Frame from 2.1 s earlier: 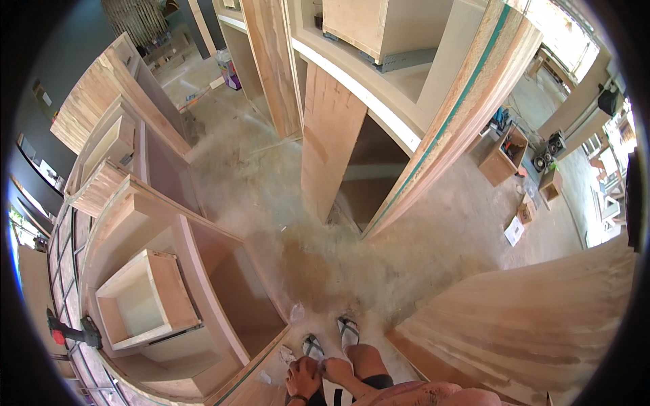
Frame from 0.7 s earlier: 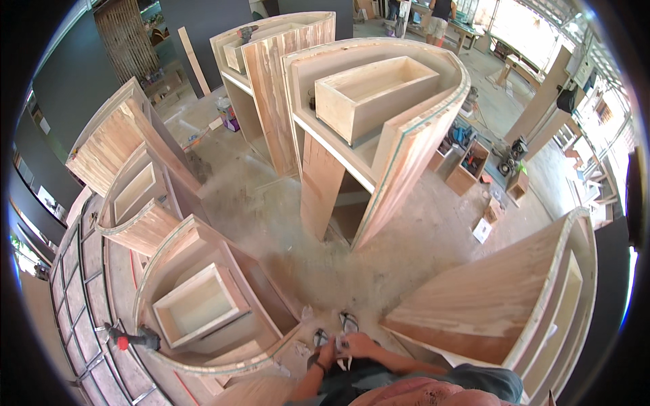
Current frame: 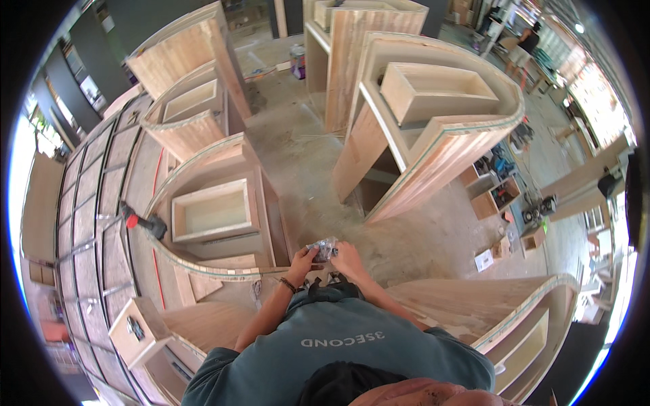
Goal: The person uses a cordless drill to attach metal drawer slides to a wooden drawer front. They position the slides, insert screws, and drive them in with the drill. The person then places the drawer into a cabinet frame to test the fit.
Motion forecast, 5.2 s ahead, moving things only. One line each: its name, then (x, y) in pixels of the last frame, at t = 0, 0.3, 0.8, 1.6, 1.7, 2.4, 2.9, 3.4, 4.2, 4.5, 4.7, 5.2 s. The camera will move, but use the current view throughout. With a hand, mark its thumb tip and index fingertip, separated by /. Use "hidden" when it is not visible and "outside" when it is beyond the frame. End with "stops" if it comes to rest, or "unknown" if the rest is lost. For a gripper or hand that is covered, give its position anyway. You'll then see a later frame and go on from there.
small clear plastic bag of screws: (324, 250) (312, 257) (311, 265) (305, 268) (293, 268) (239, 300) (214, 310) (188, 254) (202, 217) stops
left hand: (316, 247)/(322, 249) (306, 257)/(310, 257) (299, 268)/(304, 267) (294, 267)/(301, 267) (279, 267)/(287, 268) (225, 298)/(235, 299) (201, 312)/(209, 311) (186, 308)/(193, 305) (184, 321)/(191, 318) (172, 314)/(180, 304) (161, 321)/(163, 306) (144, 328)/(146, 321)
right hand: (329, 256)/(330, 249) (319, 260)/(318, 253) (313, 271)/(316, 264) (311, 269)/(309, 263) (300, 272)/(300, 266) (242, 304)/(243, 297) (214, 312)/(215, 308) (190, 252)/(195, 248) (206, 210)/(206, 207) (170, 264)/(169, 262) (161, 312)/(157, 310) (144, 324)/(140, 325)

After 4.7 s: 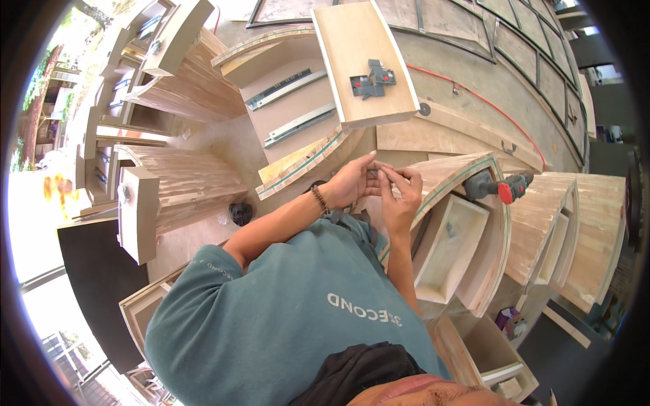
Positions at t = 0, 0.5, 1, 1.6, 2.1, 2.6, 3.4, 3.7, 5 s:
gray drawer slide clip with red tab: (381, 74) (381, 74) (381, 74) (381, 74) (383, 79) (386, 78) (365, 76) (348, 109) (354, 111)
left hand: (372, 154)/(390, 171) (372, 117)/(382, 127) (364, 51)/(357, 57) (366, 51)/(357, 55) (384, 87)/(385, 64) (391, 90)/(389, 72) (374, 87)/(366, 63) (355, 131)/(337, 98) (354, 131)/(350, 105)
right hand: (384, 177)/(388, 170) (378, 128)/(380, 117) (392, 138)/(396, 132) (465, 215)/(472, 217) (475, 209)/(497, 220) (473, 203)/(492, 214) (380, 82)/(375, 78) (357, 111)/(354, 104) (367, 116)/(367, 110)

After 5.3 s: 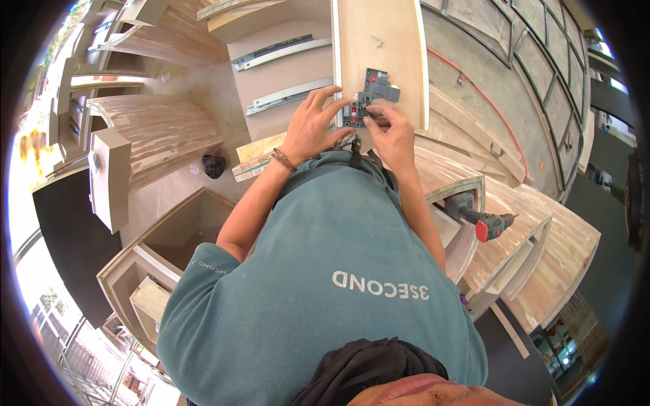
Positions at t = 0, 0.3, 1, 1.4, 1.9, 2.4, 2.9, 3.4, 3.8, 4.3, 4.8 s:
gray and red cordless drill: (484, 223) (484, 223) (484, 223) (484, 223) (484, 223) (485, 222) (514, 245) (441, 202) (428, 200) (418, 205) (419, 199)
small silver screw: (376, 39) (376, 39) (376, 39) (376, 39) (375, 37) (384, 50) (419, 118) (404, 121) (384, 124) (388, 130) (406, 118)
left hand: (350, 130)/(351, 101) (350, 129)/(349, 100) (347, 129)/(350, 100) (347, 129)/(347, 98) (372, 41)/(376, 34) (383, 51)/(380, 48) (412, 118)/(419, 119) (388, 107)/(399, 107) (373, 116)/(387, 121) (382, 121)/(397, 133) (364, 141)/(369, 118)
right hand: (367, 118)/(369, 109) (370, 116)/(371, 108) (376, 120)/(378, 111) (443, 196)/(445, 193) (458, 215)/(474, 225) (471, 204)/(480, 207) (507, 228)/(513, 226) (421, 202)/(454, 179) (408, 205)/(433, 193) (399, 212)/(425, 180) (399, 203)/(416, 186)

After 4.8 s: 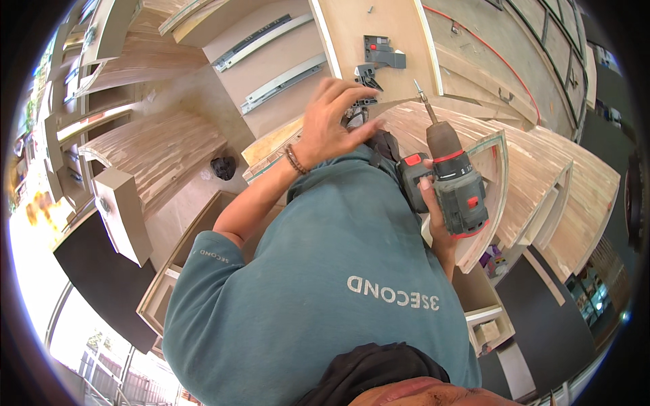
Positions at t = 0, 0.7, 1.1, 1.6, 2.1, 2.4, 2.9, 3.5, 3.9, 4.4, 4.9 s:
gray and red cordless drill: (454, 189) (447, 192) (441, 187) (441, 184) (435, 181) (433, 181) (425, 173) (425, 166) (464, 174) (484, 192) (487, 191)
gray drawer slide clip with red tab: (366, 79) (361, 87) (362, 88) (362, 85) (363, 85) (362, 86) (364, 86) (366, 85) (372, 90) (400, 78) (423, 69)
small silver screw: (417, 86) (417, 95) (408, 93) (403, 92) (393, 93) (392, 95) (378, 99) (379, 96) (440, 91) (470, 107) (467, 101)
left hand: (377, 121)/(377, 94) (360, 109)/(372, 84) (362, 110)/(371, 88) (360, 109)/(368, 90) (353, 111)/(362, 94) (353, 110)/(362, 96) (352, 110)/(361, 95) (356, 109)/(362, 93) (373, 108)/(382, 89) (433, 89)/(452, 74) (389, 71)/(391, 38)
right hand: (426, 182)/(442, 161) (420, 187)/(431, 173) (416, 183)/(436, 162) (415, 183)/(437, 161) (410, 183)/(433, 159) (410, 181)/(431, 160) (408, 180)/(429, 153) (414, 179)/(437, 144) (440, 171)/(458, 156) (457, 183)/(476, 171) (456, 180)/(472, 168)

